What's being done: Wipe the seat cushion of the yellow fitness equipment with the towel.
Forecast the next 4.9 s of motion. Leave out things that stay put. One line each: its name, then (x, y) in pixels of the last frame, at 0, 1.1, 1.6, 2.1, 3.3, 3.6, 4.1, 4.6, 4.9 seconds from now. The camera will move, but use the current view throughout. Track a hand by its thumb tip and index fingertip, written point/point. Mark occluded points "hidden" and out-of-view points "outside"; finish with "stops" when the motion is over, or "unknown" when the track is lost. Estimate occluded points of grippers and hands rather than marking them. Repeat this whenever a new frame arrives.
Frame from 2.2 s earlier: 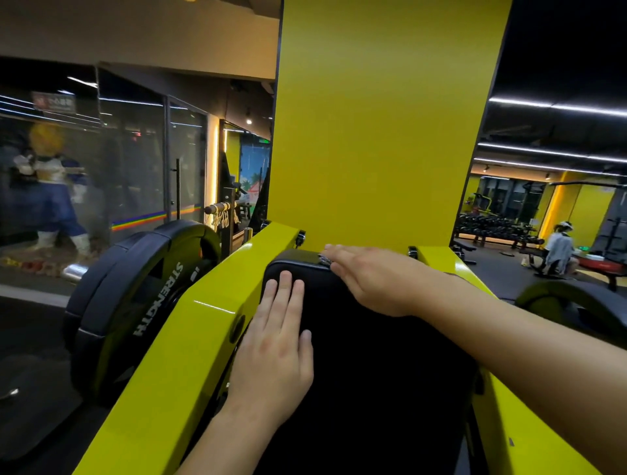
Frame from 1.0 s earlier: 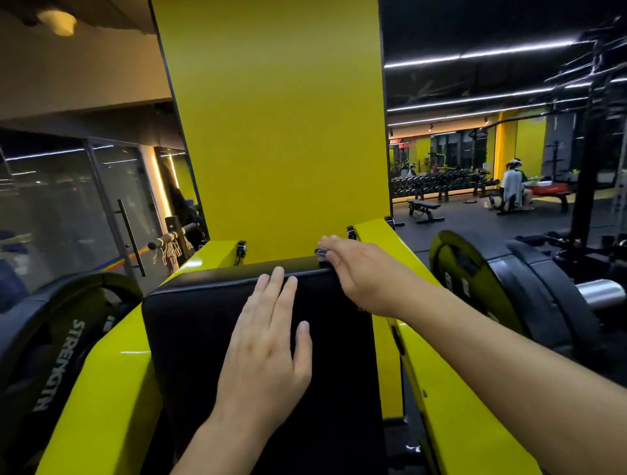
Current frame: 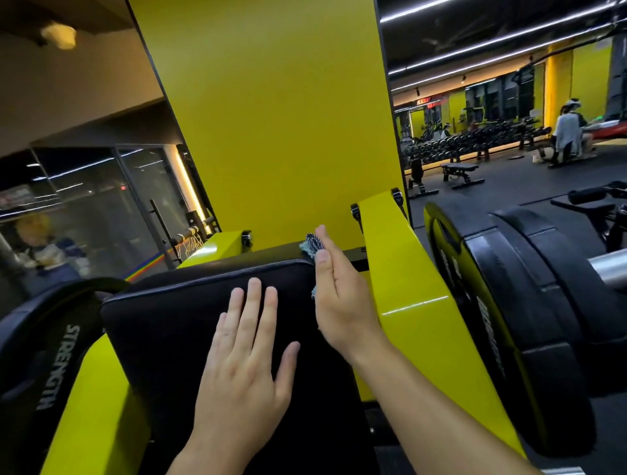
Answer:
small teal towel: (312, 251) (340, 335) (327, 271) (351, 352) (340, 312) (350, 362) (353, 369) (360, 403) (369, 435)
left hand: (295, 348)/(269, 293) (296, 340)/(267, 293) (297, 340)/(268, 293) (299, 340)/(270, 294) (318, 382)/(298, 330) (318, 380)/(300, 328) (320, 426)/(303, 369) stops
right hand: (322, 253)/(322, 225) (343, 340)/(344, 306) (333, 280)/(327, 253) (355, 360)/(351, 332) (347, 318)/(342, 291) (353, 370)/(353, 336) (360, 367)/(354, 341) (364, 413)/(362, 377) (374, 440)/(371, 409)

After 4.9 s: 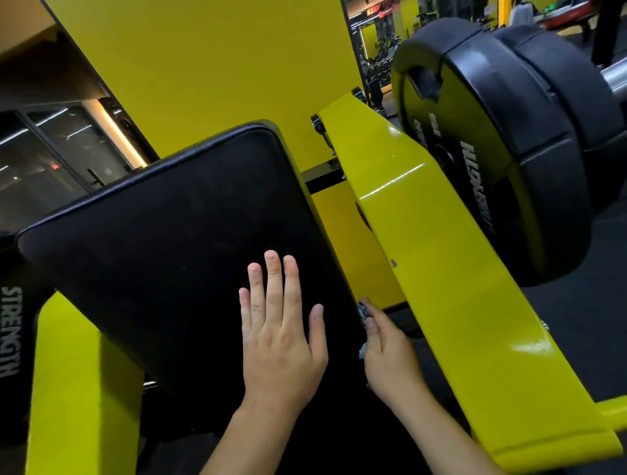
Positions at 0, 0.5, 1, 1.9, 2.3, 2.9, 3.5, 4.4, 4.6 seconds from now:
small teal towel: (363, 316) (360, 319) (359, 301) (372, 339) (385, 369) (380, 357) (388, 373) (417, 443) (411, 425)
left hand: (316, 309)/(284, 262) (315, 308)/(285, 262) (311, 308)/(286, 265) (311, 308)/(286, 272) (339, 360)/(315, 329) (363, 406)/(338, 373) (364, 417)/(345, 387) (380, 445)/(364, 426) (380, 444)/(365, 426)
right hand: (369, 318)/(362, 294) (366, 326)/(361, 293) (368, 306)/(357, 281) (379, 346)/(371, 317) (392, 378)/(384, 348) (387, 364)/(379, 336) (393, 374)/(384, 348) (417, 442)/(414, 428) (414, 429)/(406, 410)

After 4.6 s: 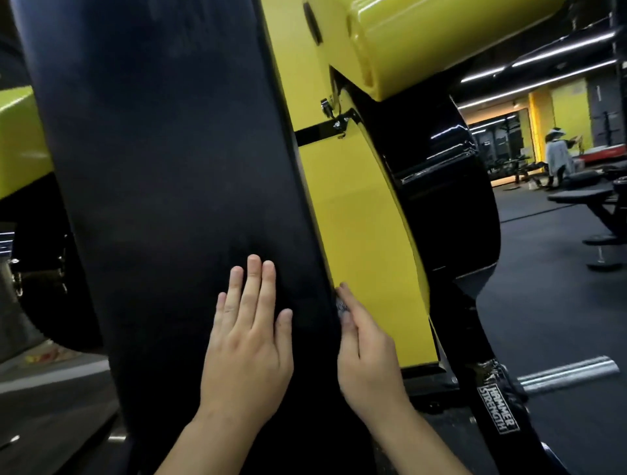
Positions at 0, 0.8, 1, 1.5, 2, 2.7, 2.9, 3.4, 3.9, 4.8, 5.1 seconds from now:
small teal towel: (341, 308) (359, 396) (348, 330) (368, 412) (359, 364) outside outside outside outside outside outside
left hand: (285, 316)/(265, 269) (283, 311)/(266, 267) (283, 311)/(265, 266) (285, 315)/(266, 271) (307, 379)/(291, 328) outside/(309, 457) outside outside outside outside outside
right hand: (344, 313)/(337, 282) (364, 408)/(361, 366) (352, 338)/(349, 306) (375, 430)/(368, 385) (366, 374)/(359, 342) outside/(377, 467) outside outside outside outside outside

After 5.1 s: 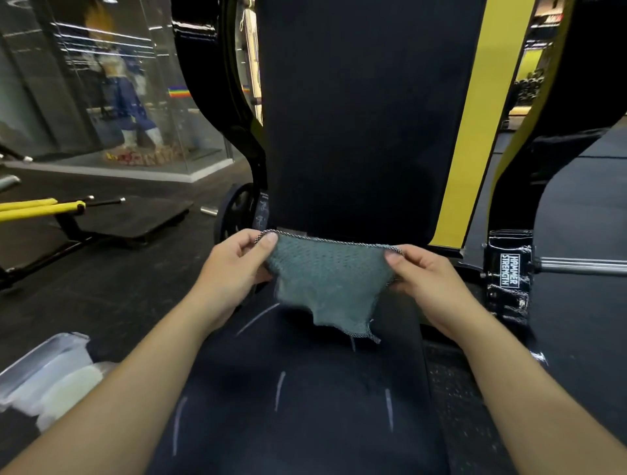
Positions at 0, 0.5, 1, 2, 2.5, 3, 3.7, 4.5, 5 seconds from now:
small teal towel: (331, 281) (316, 379) (324, 366) (356, 368) (353, 359) (360, 376) (358, 317) (283, 62) outside
left hand: (273, 238)/(280, 248) (276, 350)/(270, 359) (291, 341)/(283, 334) (337, 347)/(332, 331) (323, 335)/(333, 329) (344, 358)/(360, 355) (327, 325)/(367, 297) (250, 106)/(272, 45) outside
right hand: (389, 254)/(375, 254) (365, 361)/(366, 376) (379, 339)/(379, 331) (372, 343)/(372, 327) (380, 341)/(375, 332) (421, 361)/(389, 364) (411, 330)/(387, 304) (384, 107)/(389, 6) outside

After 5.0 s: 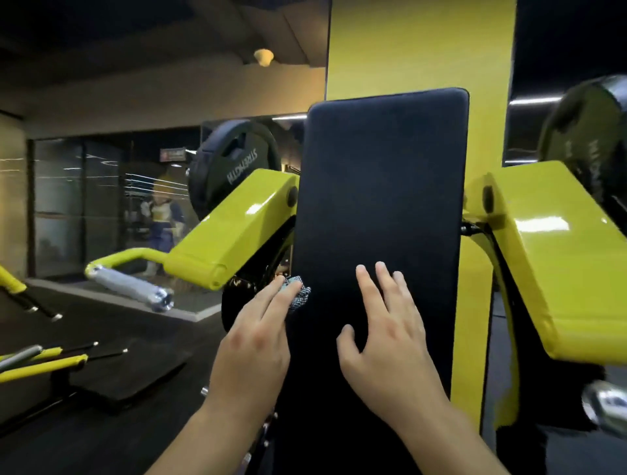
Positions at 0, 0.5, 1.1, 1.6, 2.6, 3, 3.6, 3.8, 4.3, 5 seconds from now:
small teal towel: (297, 294) (284, 50) (340, 5) (318, 62) (305, 113) (304, 141) (304, 146) (300, 142) (305, 139) (307, 126)
left hand: (278, 320)/(295, 286) (257, 80)/(283, 29) (301, 18)/outside (297, 75)/(316, 55) (303, 114)/(306, 109) (299, 141)/(305, 142) (299, 151)/(304, 145) (298, 139)/(303, 137) (300, 141)/(306, 140) (301, 129)/(308, 127)
right hand: (346, 322)/(365, 260) (372, 63)/outside (442, 20)/outside (385, 52)/outside (313, 122)/(316, 88) (313, 128)/(319, 94) (316, 129)/(322, 94) (314, 128)/(315, 88) (311, 132)/(313, 89) (315, 159)/(312, 110)

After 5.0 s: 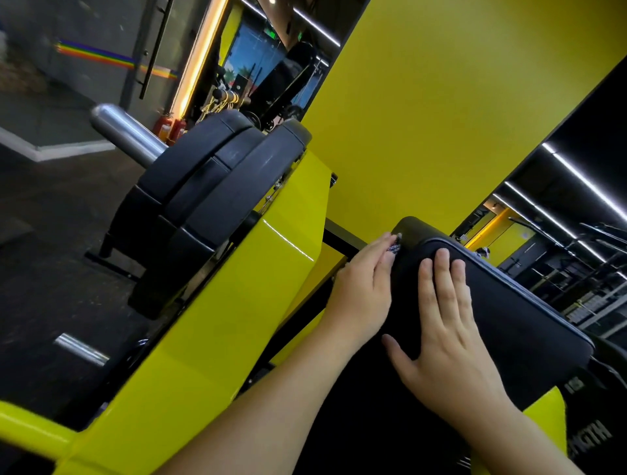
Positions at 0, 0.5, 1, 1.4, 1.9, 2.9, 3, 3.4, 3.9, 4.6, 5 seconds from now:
small teal towel: (395, 246) (316, 335) (362, 294) (305, 355) (345, 316) (329, 331) (312, 353) (302, 361) (291, 371) (308, 365) (264, 403)
left hand: (387, 252)/(391, 233) (312, 342)/(318, 324) (351, 306)/(363, 286) (299, 362)/(310, 345) (336, 327)/(342, 303) (322, 342)/(328, 320) (306, 363)/(313, 342) (307, 344)/(316, 331) (285, 380)/(291, 361) (298, 378)/(305, 353) (260, 413)/(267, 390)
right hand: (388, 338)/(430, 261) (386, 340)/(428, 267) (377, 362)/(414, 293) (356, 382)/(387, 313) (359, 384)/(386, 317) (340, 416)/(365, 348) (341, 416)/(366, 350) (337, 428)/(357, 361) (339, 414)/(355, 357) (328, 415)/(351, 361) (312, 438)/(332, 380)

